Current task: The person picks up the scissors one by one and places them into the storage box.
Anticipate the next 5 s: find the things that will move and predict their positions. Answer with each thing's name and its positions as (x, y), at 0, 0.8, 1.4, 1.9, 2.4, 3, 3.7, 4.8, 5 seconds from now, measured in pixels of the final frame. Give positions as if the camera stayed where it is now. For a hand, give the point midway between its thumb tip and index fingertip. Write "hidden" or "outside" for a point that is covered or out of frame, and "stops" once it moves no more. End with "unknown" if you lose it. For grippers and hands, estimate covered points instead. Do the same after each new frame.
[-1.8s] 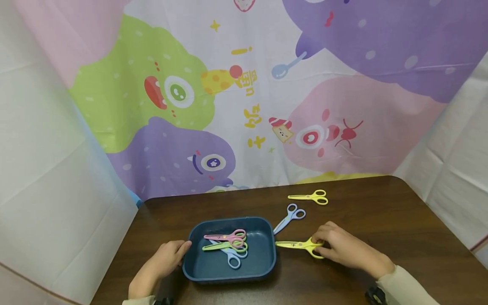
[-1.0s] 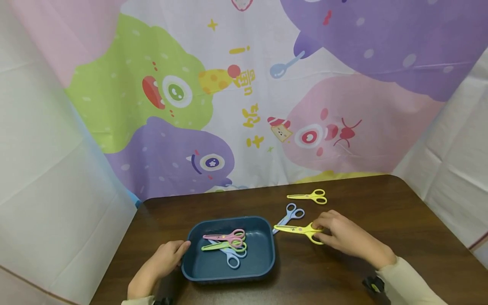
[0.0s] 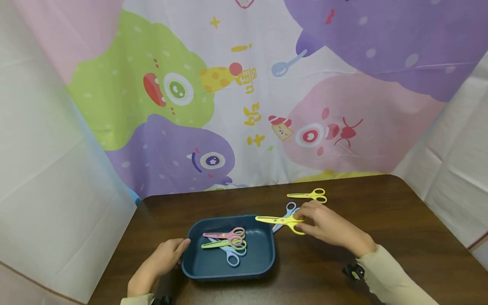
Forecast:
large yellow scissors: (282, 221) (265, 224) (257, 224) (252, 224) (244, 221) (233, 223) (222, 235) (217, 243) (217, 245)
right hand: (291, 221) (274, 223) (266, 222) (262, 222) (255, 219) (243, 219) (231, 229) (227, 234) (228, 238)

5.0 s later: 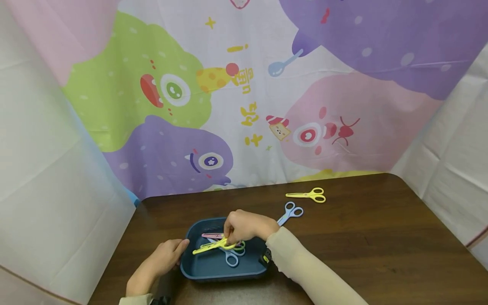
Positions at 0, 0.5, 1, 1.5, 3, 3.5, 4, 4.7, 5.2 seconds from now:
large yellow scissors: (216, 245) (221, 269) stops
right hand: (226, 238) (228, 239) (226, 237) (232, 232) (271, 208) (282, 205) stops

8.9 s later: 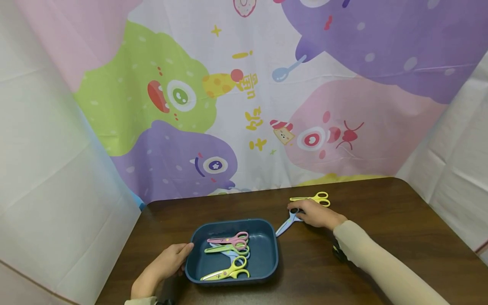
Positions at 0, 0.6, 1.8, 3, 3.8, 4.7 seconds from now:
light blue scissors: (291, 220) (292, 220) (290, 219) (289, 217) (290, 210) (287, 207)

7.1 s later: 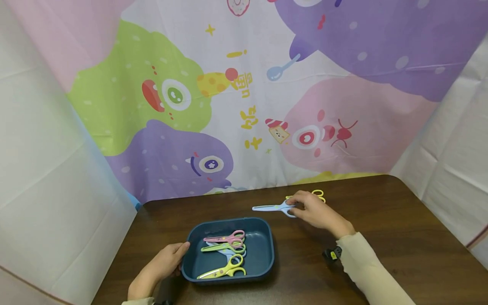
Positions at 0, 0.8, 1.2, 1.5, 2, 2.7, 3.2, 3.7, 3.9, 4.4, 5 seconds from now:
light blue scissors: (277, 208) (272, 208) (269, 210) (265, 211) (261, 212) (251, 218) (246, 219) (237, 220) (233, 221) (227, 226) (220, 234)
right hand: (284, 205) (279, 205) (276, 206) (273, 207) (269, 209) (259, 214) (254, 214) (246, 213) (243, 214) (236, 218) (229, 224)

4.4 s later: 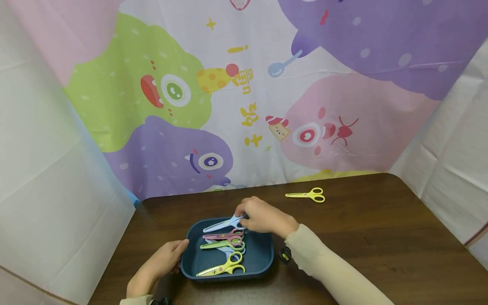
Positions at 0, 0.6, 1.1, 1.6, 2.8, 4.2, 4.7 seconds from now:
light blue scissors: (226, 224) (220, 231) (217, 238) (219, 258) stops
right hand: (236, 216) (229, 222) (224, 229) (223, 231) (254, 205) (302, 184) (307, 184)

